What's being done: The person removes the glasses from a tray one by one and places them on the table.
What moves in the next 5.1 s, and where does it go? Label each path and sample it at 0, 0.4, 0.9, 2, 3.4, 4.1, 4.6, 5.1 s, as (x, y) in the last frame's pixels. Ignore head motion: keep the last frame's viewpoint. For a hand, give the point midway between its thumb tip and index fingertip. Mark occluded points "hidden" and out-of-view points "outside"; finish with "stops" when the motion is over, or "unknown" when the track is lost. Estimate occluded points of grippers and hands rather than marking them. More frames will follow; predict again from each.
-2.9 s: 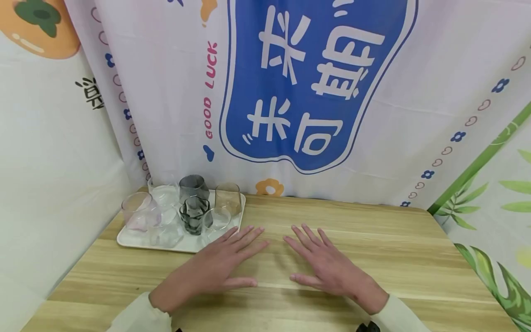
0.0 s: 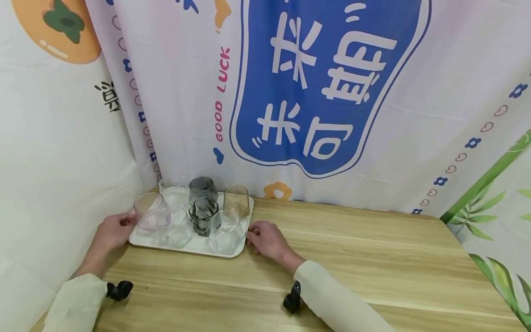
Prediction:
white rectangular tray: (191, 227) (191, 227) (193, 228) (235, 233) (261, 235) stops
clear faceted glass: (225, 231) (225, 230) (227, 232) (274, 240) (301, 244) stops
amber glass: (236, 202) (236, 201) (238, 202) (278, 209) (302, 212) stops
dark green patterned glass: (203, 218) (204, 217) (206, 218) (249, 225) (276, 229) stops
clear frosted glass: (174, 230) (175, 229) (177, 229) (222, 236) (249, 239) stops
left hand: (128, 220) (130, 221) (134, 222) (176, 231) (202, 234) stops
right hand: (239, 233) (238, 233) (241, 234) (282, 241) (308, 244) (310, 238) (304, 228) (295, 234)

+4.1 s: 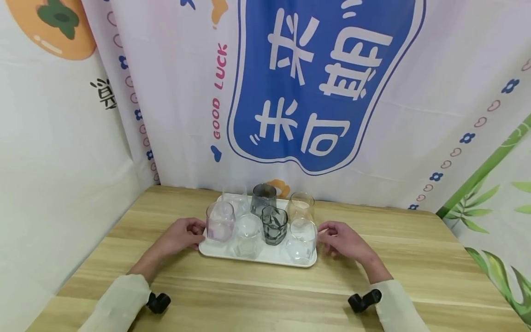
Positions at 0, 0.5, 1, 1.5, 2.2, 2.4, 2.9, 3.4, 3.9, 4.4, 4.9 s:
clear faceted glass: (301, 241) (301, 241) (302, 240) (302, 240) (344, 222) (369, 220) (407, 213) (419, 215) (420, 217) stops
right hand: (308, 235) (303, 225) (294, 231) (292, 233) (335, 215) (360, 210) (401, 205) (416, 206) (421, 209) stops

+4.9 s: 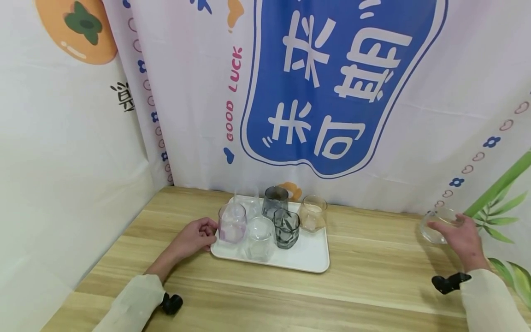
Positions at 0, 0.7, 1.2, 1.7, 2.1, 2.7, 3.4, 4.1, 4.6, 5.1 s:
amber glass: (313, 214) (313, 214) (313, 214) (313, 214) (313, 212) (313, 213) (312, 212) (321, 206) (352, 208) (388, 215)
right hand: (439, 218) (412, 196) (348, 205) (319, 207) (309, 205) (305, 204) (304, 204) (313, 198) (345, 201) (379, 206)

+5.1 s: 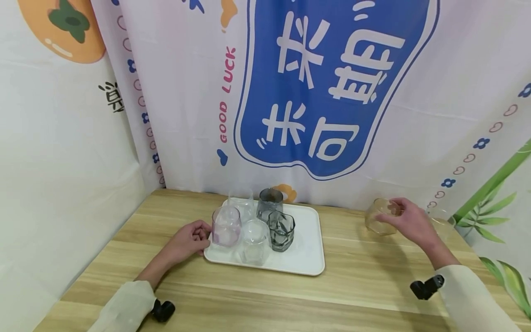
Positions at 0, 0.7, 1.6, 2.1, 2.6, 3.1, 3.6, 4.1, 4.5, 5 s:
amber glass: (382, 217) (402, 218) stops
right hand: (373, 207) (395, 208) (396, 211) (396, 205) (357, 205) (304, 221) (278, 224) (272, 225) (272, 226) (282, 220)

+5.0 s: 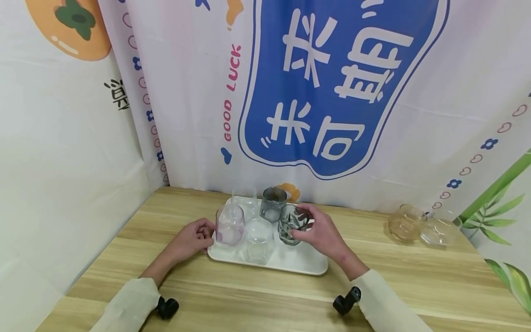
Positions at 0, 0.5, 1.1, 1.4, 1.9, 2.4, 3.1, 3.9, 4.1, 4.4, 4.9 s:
dark green patterned glass: (293, 225) (321, 222) (354, 219) (362, 218) (368, 219) stops
right hand: (286, 219) (314, 215) (347, 213) (356, 212) (363, 213) (363, 213) (362, 210) (326, 216) (307, 223) (283, 231) (260, 232)

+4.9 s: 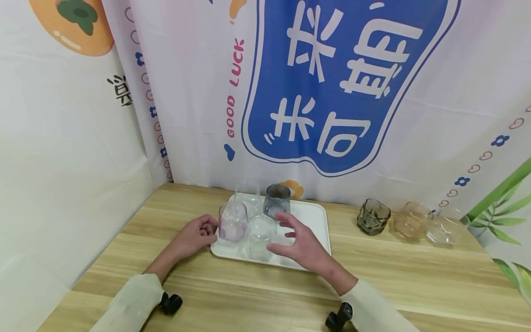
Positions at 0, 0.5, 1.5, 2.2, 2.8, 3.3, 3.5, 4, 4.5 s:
clear frosted glass: (262, 238) (262, 238) (263, 236) (280, 233) (312, 235) (342, 240) (352, 241) (374, 244) (408, 247)
right hand: (263, 229) (256, 228) (254, 227) (270, 224) (303, 228) (333, 231) (344, 232) (367, 235) (403, 237)

